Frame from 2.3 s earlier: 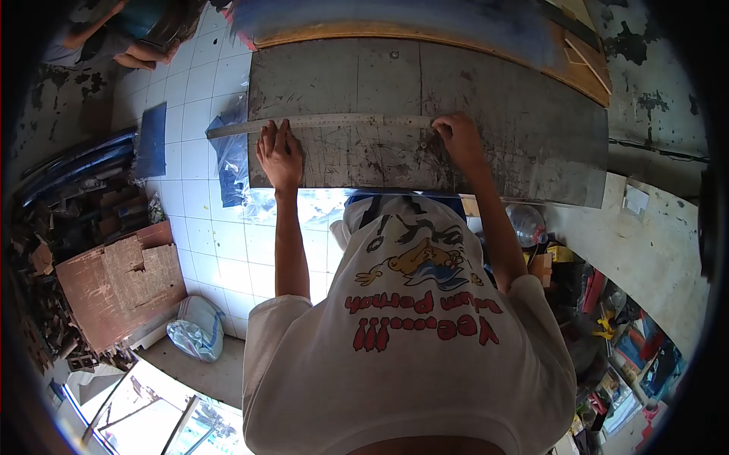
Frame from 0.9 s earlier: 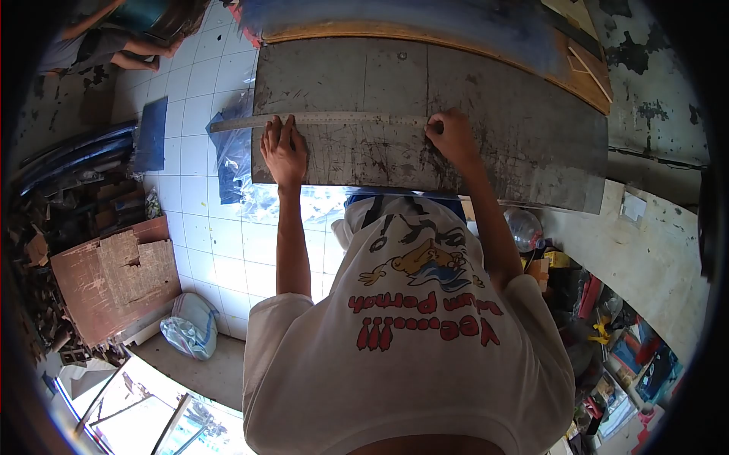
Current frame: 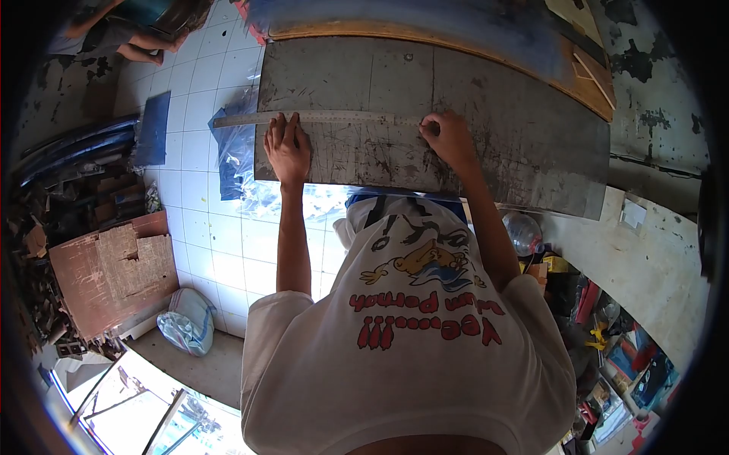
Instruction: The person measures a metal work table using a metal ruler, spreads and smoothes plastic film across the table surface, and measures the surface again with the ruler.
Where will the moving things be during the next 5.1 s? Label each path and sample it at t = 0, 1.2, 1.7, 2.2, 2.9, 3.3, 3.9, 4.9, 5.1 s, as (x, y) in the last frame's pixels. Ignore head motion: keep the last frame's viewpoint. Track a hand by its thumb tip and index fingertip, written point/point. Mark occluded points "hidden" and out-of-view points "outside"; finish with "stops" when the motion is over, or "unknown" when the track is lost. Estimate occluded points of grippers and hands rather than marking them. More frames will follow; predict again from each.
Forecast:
right hand: (425, 127)/(426, 122) (413, 129)/(409, 124) (406, 127)/(408, 122) (401, 127)/(401, 124) (394, 125)/(394, 122) (388, 124)/(393, 120) (384, 123)/(383, 117) (383, 121)/(369, 117) (383, 121)/(367, 117)

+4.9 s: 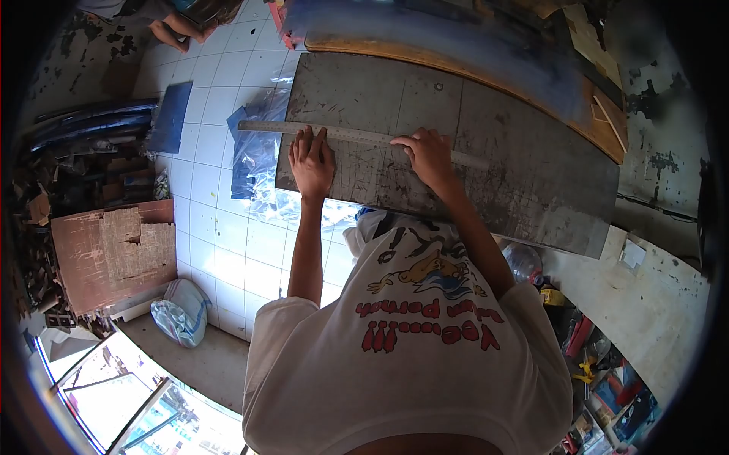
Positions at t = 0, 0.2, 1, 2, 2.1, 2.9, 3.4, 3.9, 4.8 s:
long metal ruler: (371, 138) (371, 138) (370, 139) (366, 135) (365, 137) (369, 137) (371, 137) (368, 137) (475, 124)
left hand: (323, 143)/(323, 129) (323, 143)/(323, 129) (323, 144)/(323, 130) (336, 151)/(339, 134) (352, 158)/(357, 139) (368, 160)/(368, 143) (376, 161)/(369, 146) stops
right hand: (408, 147)/(396, 142) (408, 148)/(394, 142) (411, 145)/(387, 141) (406, 146)/(376, 141) (407, 147)/(376, 141) (392, 150)/(387, 134) (393, 150)/(387, 135) (393, 146)/(388, 133) (502, 150)/(500, 145)

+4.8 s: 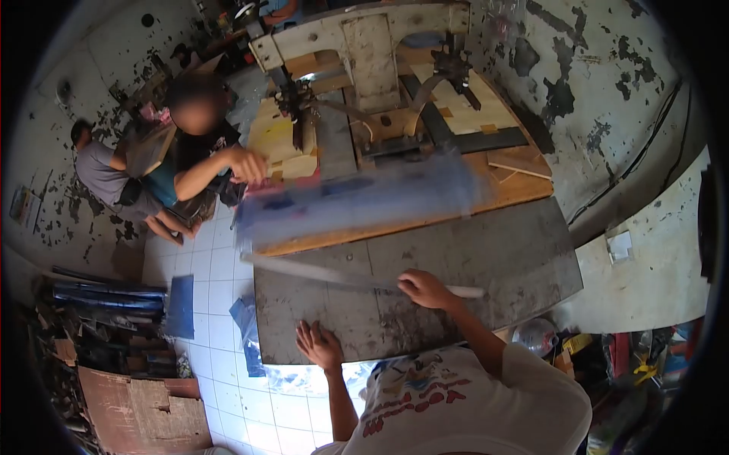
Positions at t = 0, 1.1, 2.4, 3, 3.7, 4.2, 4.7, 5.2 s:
long metal ruler: (364, 281) (522, 127) hidden hidden (519, 151) stops
clear plastic film sheet: (416, 313) (416, 313) (416, 313) (416, 313) (444, 299) (422, 295) (443, 299) (459, 308)
right hand: (401, 285)/(401, 281) (524, 156)/(529, 155) (535, 179)/(541, 172) (549, 198)/(552, 195) (562, 255)/(577, 252) (565, 253)/(573, 252) (593, 239)/(591, 245) (589, 268)/(586, 272)

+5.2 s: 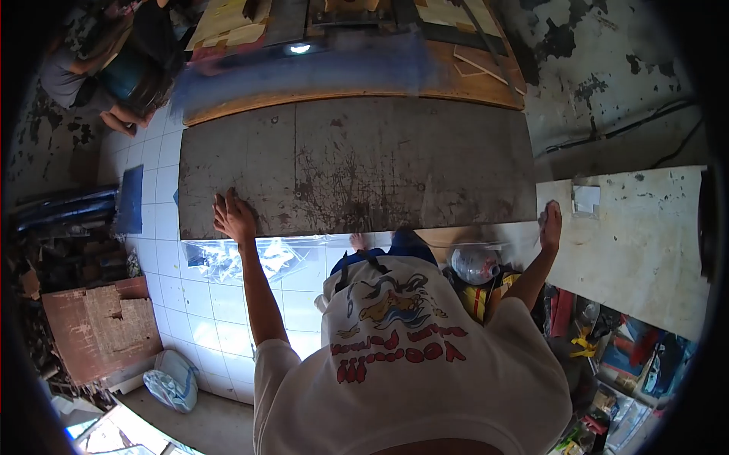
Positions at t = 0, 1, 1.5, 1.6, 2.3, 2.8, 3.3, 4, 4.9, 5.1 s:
clear plastic film sheet: (393, 199) (368, 212) (305, 231) (262, 217) (220, 203) (271, 193) (299, 186) (348, 168) (379, 173) (377, 165)
left hand: (236, 200)/(228, 189) (274, 192)/(262, 183) (360, 187)/(342, 169) unknown
right hand: (548, 200)/(544, 204) (655, 203)/(652, 196) unknown

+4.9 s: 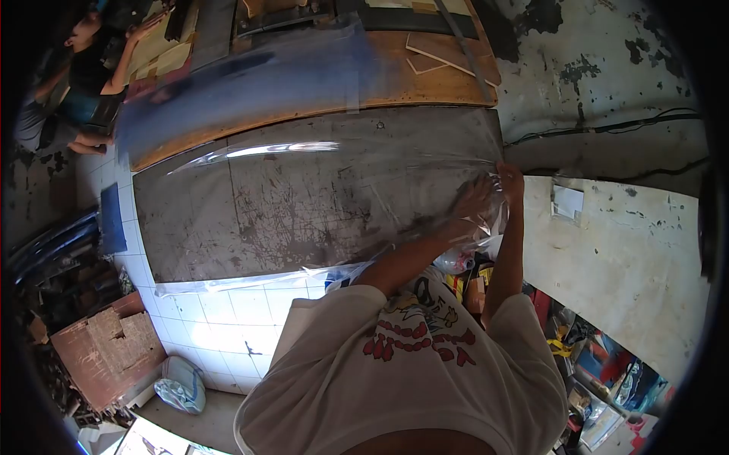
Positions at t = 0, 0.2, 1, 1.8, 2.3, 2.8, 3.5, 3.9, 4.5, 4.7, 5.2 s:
clear plastic film sheet: (325, 199) (319, 197) (287, 239) (276, 220) (310, 207) (345, 199) (357, 201) (356, 209) (379, 206) (378, 206) (354, 201)
left hand: (487, 216)/(490, 188) (487, 215)/(492, 187) (483, 203)/(478, 174) (487, 208)/(484, 179) (485, 218)/(486, 188) (489, 216)/(493, 186) stops
right hand: (495, 164)/(497, 168) (494, 157)/(500, 155) (255, 239)/(249, 223) (264, 156)/(254, 131) (299, 185)/(289, 161) (461, 179)/(485, 162) (428, 235)/(431, 227) (419, 235)/(421, 230) (411, 246)/(411, 241) (408, 248)/(408, 241) (388, 245)/(382, 234)

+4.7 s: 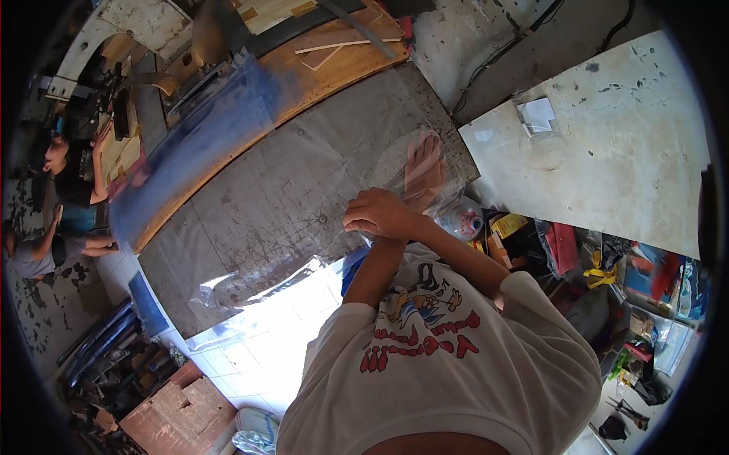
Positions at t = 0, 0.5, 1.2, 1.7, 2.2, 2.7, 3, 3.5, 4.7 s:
clear plastic film sheet: (305, 205) (295, 209) (258, 243) (255, 266) (233, 276) (230, 263) (250, 244) (232, 260) (243, 255)
left hand: (442, 160)/(437, 138) (446, 163)/(440, 138) (418, 210)/(412, 187) (241, 362)/(251, 340) (177, 345)/(175, 335) (155, 340)/(156, 334) (156, 355)/(156, 346) (169, 355)/(162, 343) (185, 342)/(185, 339)
right hand: (351, 232)/(351, 226) (343, 237)/(336, 229) (314, 252)/(284, 226) (310, 250)/(282, 224) stops

